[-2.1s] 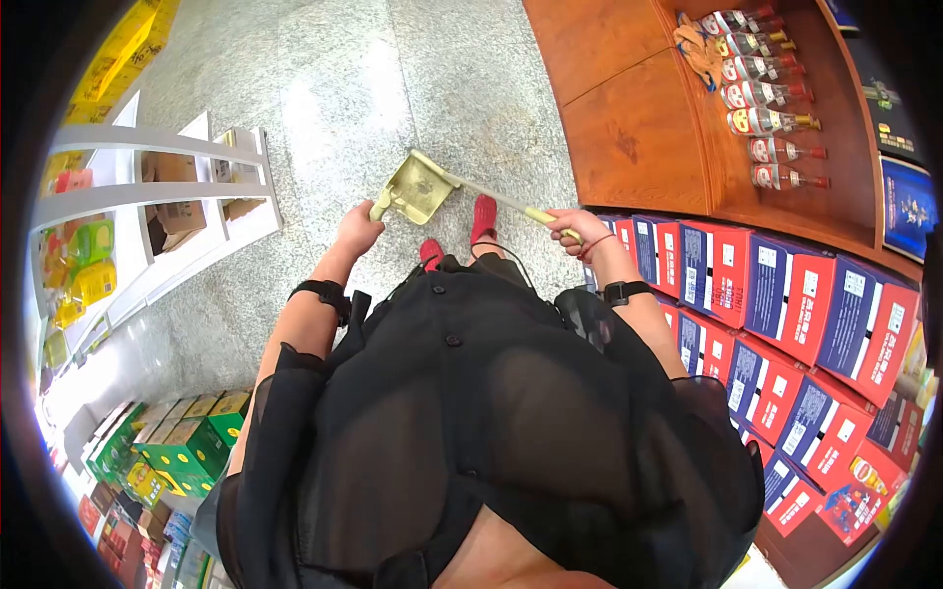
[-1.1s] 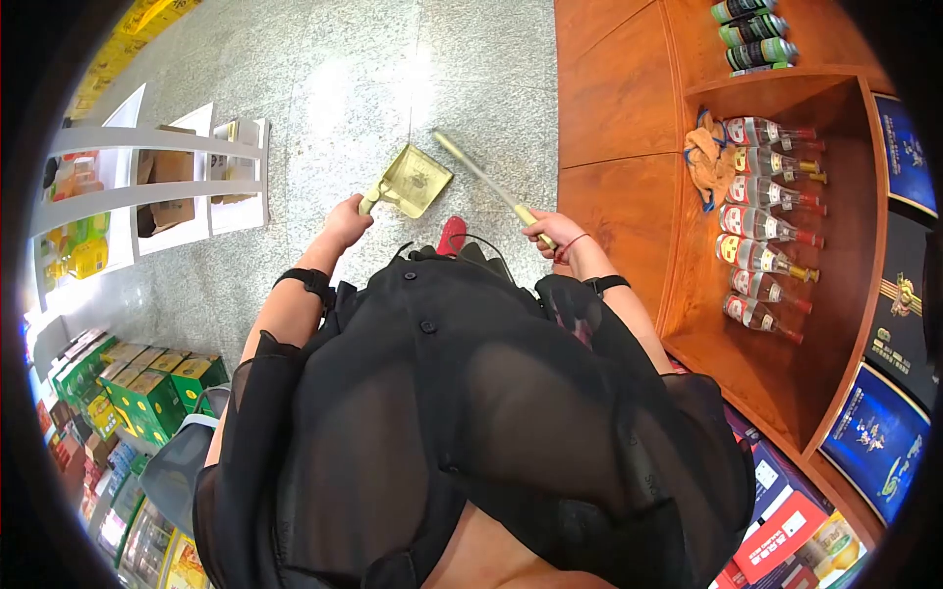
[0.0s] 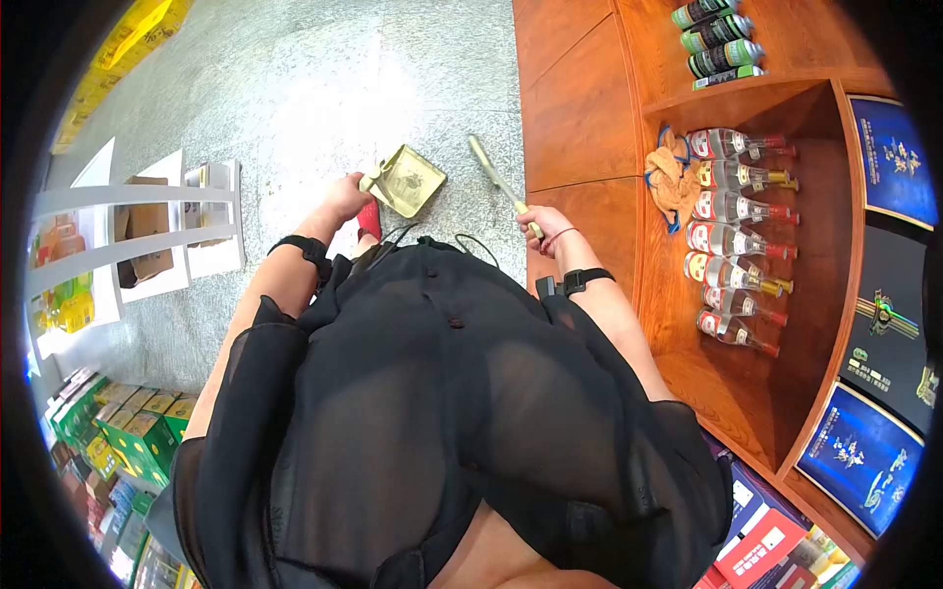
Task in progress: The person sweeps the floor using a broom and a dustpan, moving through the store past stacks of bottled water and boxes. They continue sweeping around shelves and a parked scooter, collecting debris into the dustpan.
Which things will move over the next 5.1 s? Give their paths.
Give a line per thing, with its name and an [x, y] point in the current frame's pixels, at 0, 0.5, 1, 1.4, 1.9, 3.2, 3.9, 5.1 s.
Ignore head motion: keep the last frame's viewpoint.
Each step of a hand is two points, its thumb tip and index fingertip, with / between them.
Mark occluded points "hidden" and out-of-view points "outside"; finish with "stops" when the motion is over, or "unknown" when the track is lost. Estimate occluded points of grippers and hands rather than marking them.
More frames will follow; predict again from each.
pale green long-handled dustpan: [410, 181] [375, 134] [345, 89] [334, 83] [341, 67] [411, 8] outside outside
pale green broom: [498, 180] [448, 137] [461, 94] [377, 88] [447, 55] outside outside outside
left hand: [369, 197]/[366, 186] [339, 150]/[341, 141] [310, 115]/[312, 109] [306, 100]/[309, 95] [304, 87]/[306, 82] [374, 18]/[370, 17] outside outside
right hand: [518, 217]/[522, 217] [510, 185]/[502, 177] [468, 127]/[475, 129] [415, 121]/[417, 117] [472, 89]/[476, 89] [516, 19]/[520, 20] outside outside

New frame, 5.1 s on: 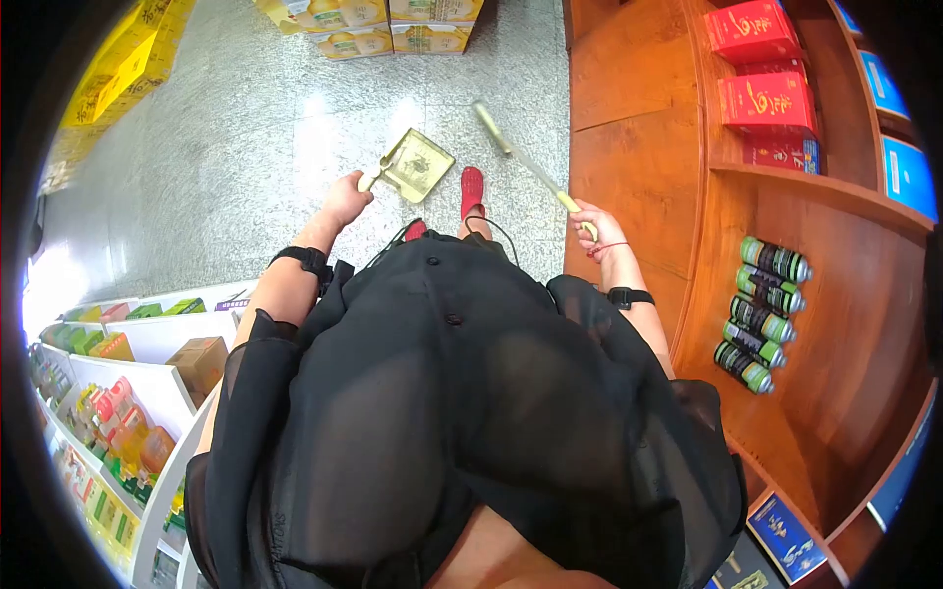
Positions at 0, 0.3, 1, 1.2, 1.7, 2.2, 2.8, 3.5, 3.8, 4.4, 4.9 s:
pale green long-handled dustpan: [415, 165] [424, 133] [460, 85] [458, 87] [445, 90] [414, 90] [307, 101] [264, 128] [249, 146] [236, 147] [224, 121]
pale green broom: [528, 163] [573, 117] [538, 80] [568, 56] [561, 57] [486, 64] [393, 44] [323, 52] [300, 64] [246, 95] [238, 42]
left hand: [368, 195]/[365, 185] [376, 169]/[372, 160] [418, 115]/[409, 109] [415, 121]/[406, 114] [409, 119]/[399, 116] [379, 117]/[372, 112] [286, 142]/[283, 137] [245, 171]/[242, 166] [233, 182]/[232, 178] [226, 183]/[223, 179] [212, 166]/[210, 167]
right hand: [575, 217]/[572, 200] [580, 149]/[585, 148] [606, 116]/[589, 107] [620, 94]/[609, 85] [583, 95]/[580, 90] [560, 76]/[542, 72] [434, 56]/[434, 54] [370, 46]/[371, 45] [321, 66]/[327, 64] [280, 65]/[283, 65] [262, 36]/[264, 33]

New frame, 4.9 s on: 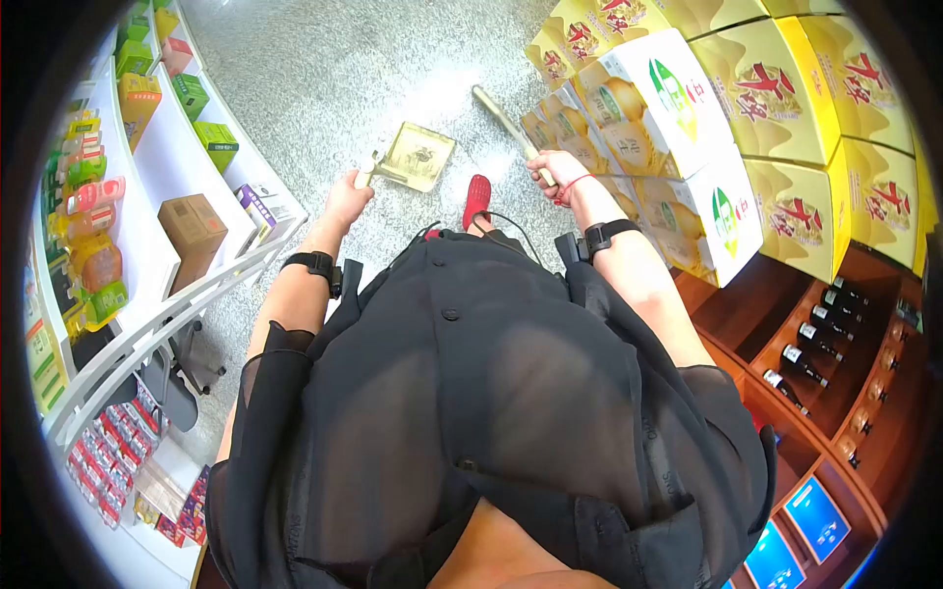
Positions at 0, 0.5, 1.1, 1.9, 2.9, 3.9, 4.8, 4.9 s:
pale green long-handled dustpan: [417, 158] [441, 119] [452, 103] [407, 39] [362, 9] outside outside outside
pale green broom: [511, 130] [514, 105] [548, 70] [498, 19] outside outside outside outside
left hand: [368, 192]/[365, 177] [393, 149]/[388, 140] [400, 132]/[398, 123] [361, 59]/[362, 54] [319, 35]/[321, 31] outside outside outside
right hand: [528, 164]/[532, 162] [565, 131]/[556, 125] [555, 102]/[557, 102] [546, 48]/[549, 50] outside outside outside outside

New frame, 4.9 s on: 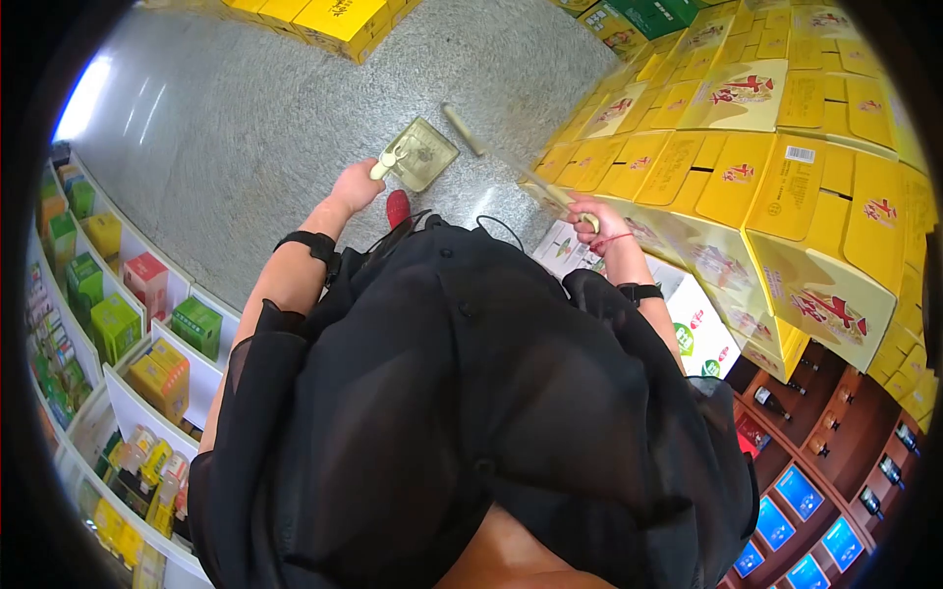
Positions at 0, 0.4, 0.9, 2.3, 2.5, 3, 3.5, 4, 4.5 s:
pale green long-handled dustpan: [418, 156] [393, 132] [392, 129] [514, 42] [512, 33] [507, 7] outside outside outside
pale green broom: [507, 163] [533, 134] [449, 141] [577, 34] [593, 27] [604, 29] outside outside outside
left hand: [380, 185]/[380, 174] [353, 161]/[352, 151] [356, 148]/[354, 140] [468, 42]/[464, 40] [463, 33]/[458, 29] [462, 10]/[456, 8] outside outside outside
right hand: [575, 207]/[568, 194] [533, 157]/[534, 162] [500, 176]/[498, 166] [609, 56]/[606, 57] [635, 51]/[623, 52] [610, 50]/[610, 52] [591, 15]/[582, 20] [632, 3]/[632, 8] [612, 2]/[610, 1]

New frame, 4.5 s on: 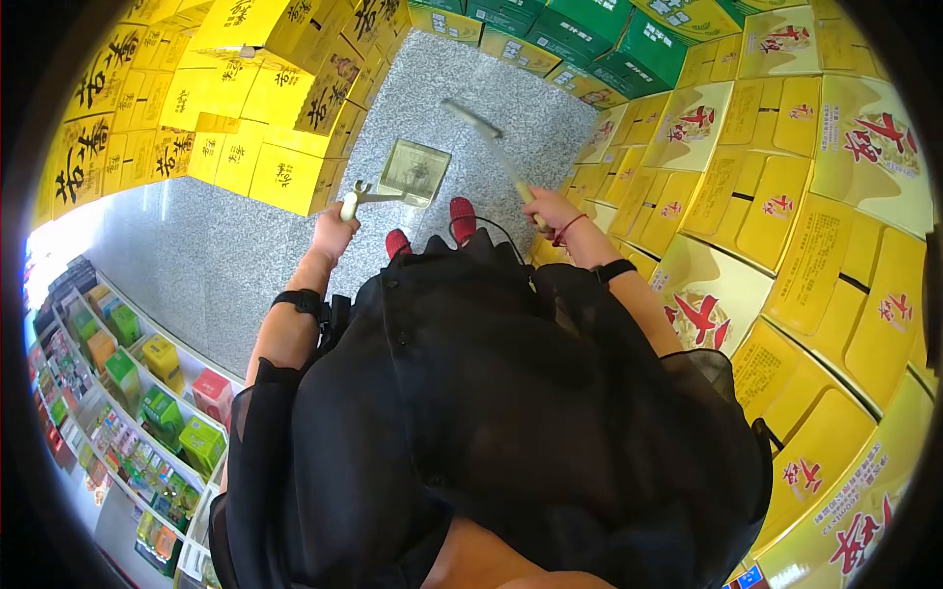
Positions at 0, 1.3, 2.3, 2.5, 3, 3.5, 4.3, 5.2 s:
pale green long-handled dustpan: [413, 174] [362, 191] [340, 233] [330, 263] [310, 337] [315, 377] [302, 398] [290, 398]
pale green broom: [495, 146] [408, 157] [377, 175] [360, 229] [346, 224] [310, 354] [256, 354] [207, 356]
left hand: [355, 224]/[352, 216] [342, 251]/[338, 246] [331, 299]/[325, 290] [324, 317]/[319, 309] [322, 378]/[316, 370] [330, 408]/[323, 401] [329, 424]/[327, 421] [326, 425]/[327, 425]
right hand: [527, 211]/[526, 204] [485, 152]/[473, 147] [440, 202]/[430, 180] [424, 226]/[418, 207] [375, 229]/[380, 222] [325, 334]/[325, 321] [272, 345]/[272, 342] [208, 341]/[209, 336]

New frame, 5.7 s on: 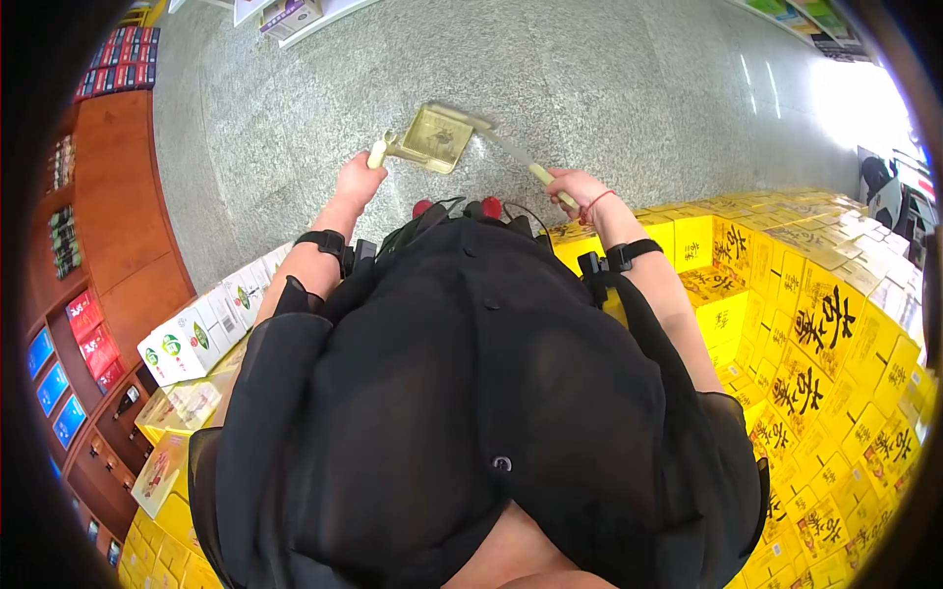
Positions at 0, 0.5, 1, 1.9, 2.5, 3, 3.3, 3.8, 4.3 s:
pale green long-handled dustpan: [436, 138] [397, 119] [332, 102] [303, 79] [322, 36] [326, 14] [336, 10] outside outside
pale green broom: [507, 147] [501, 76] [398, 76] outside outside outside outside outside outside
left hand: [382, 171]/[375, 162] [345, 157]/[342, 148] [302, 134]/[299, 130] [271, 130]/[272, 128] [289, 88]/[288, 89] [298, 65]/[296, 66] [302, 53]/[301, 56] [298, 16]/[298, 18] outside
right hand: [547, 191]/[542, 183] [546, 116]/[554, 106] [433, 115]/[438, 106] [410, 14]/[418, 11] outside outside outside outside outside

